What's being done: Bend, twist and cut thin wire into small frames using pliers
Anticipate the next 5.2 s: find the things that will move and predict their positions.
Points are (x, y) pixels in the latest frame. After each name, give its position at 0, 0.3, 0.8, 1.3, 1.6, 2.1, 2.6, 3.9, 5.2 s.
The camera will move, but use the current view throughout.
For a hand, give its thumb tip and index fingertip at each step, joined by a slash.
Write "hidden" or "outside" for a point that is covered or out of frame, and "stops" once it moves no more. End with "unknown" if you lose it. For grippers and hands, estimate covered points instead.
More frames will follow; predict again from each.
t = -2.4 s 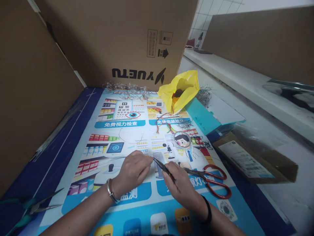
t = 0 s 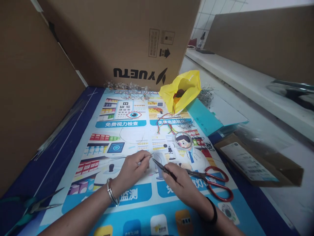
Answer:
yellow-handled needle-nose pliers: (167, 171) (172, 166) (169, 170) stops
thin silver wire loop: (151, 155) (153, 156) (154, 158) (151, 158) (149, 152) (148, 149) (141, 141) (135, 120) (136, 121)
left hand: (149, 157)/(151, 163) (151, 157)/(153, 163) (154, 159)/(153, 167) (150, 157)/(149, 163) (145, 151)/(145, 156) (143, 149)/(145, 154) (135, 142)/(136, 145) (128, 121)/(130, 120) (131, 121)/(131, 121)
right hand: (164, 172)/(170, 178) (169, 167)/(170, 170) (166, 171)/(166, 171) (167, 170)/(167, 168) (166, 172)/(165, 162) (154, 152)/(153, 154) (148, 143)/(146, 145) (143, 123)/(143, 123) (142, 124)/(141, 124)

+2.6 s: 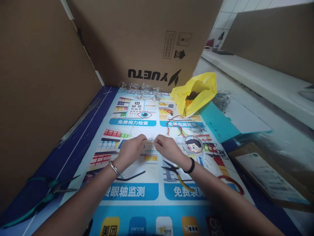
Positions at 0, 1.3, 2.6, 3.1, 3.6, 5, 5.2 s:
thin silver wire loop: (151, 140) (146, 120) (147, 120) (148, 121) (150, 124) (145, 125) (144, 126)
left hand: (146, 141)/(146, 144) (139, 120)/(141, 119) (142, 120)/(141, 121) (145, 119)/(143, 120) (147, 128)/(150, 129) (140, 124)/(143, 121) (140, 124)/(144, 121)
right hand: (158, 144)/(156, 146) (153, 123)/(153, 123) (152, 124)/(151, 124) stops

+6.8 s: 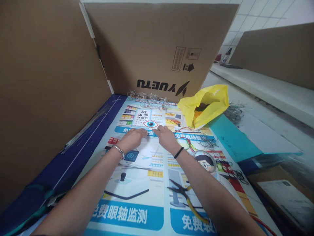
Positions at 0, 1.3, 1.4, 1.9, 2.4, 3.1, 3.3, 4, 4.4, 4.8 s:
thin silver wire loop: (150, 132) (148, 130) (147, 131) (147, 140) (150, 144) (169, 142) (180, 167) (216, 189) (205, 167) (208, 170)
left hand: (141, 137)/(149, 135) (140, 130)/(141, 127) (137, 129)/(139, 128) (137, 138)/(136, 140) (141, 152)/(143, 154) (169, 145)/(164, 148) (188, 173)/(182, 175) (209, 203)/(208, 210) (191, 164)/(198, 166) (190, 165)/(201, 165)
right hand: (159, 134)/(153, 131) (156, 135)/(155, 130) (158, 137)/(156, 134) (160, 152)/(160, 154) (160, 148)/(160, 151) (174, 146)/(166, 140) (180, 157)/(172, 153) (225, 172)/(225, 177) (217, 171)/(217, 175) (222, 173)/(222, 178)

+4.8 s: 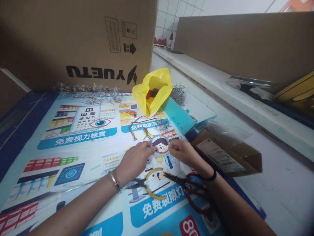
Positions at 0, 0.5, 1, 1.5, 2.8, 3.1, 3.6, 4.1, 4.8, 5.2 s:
left hand: (146, 154)/(156, 149) (150, 158)/(155, 155) stops

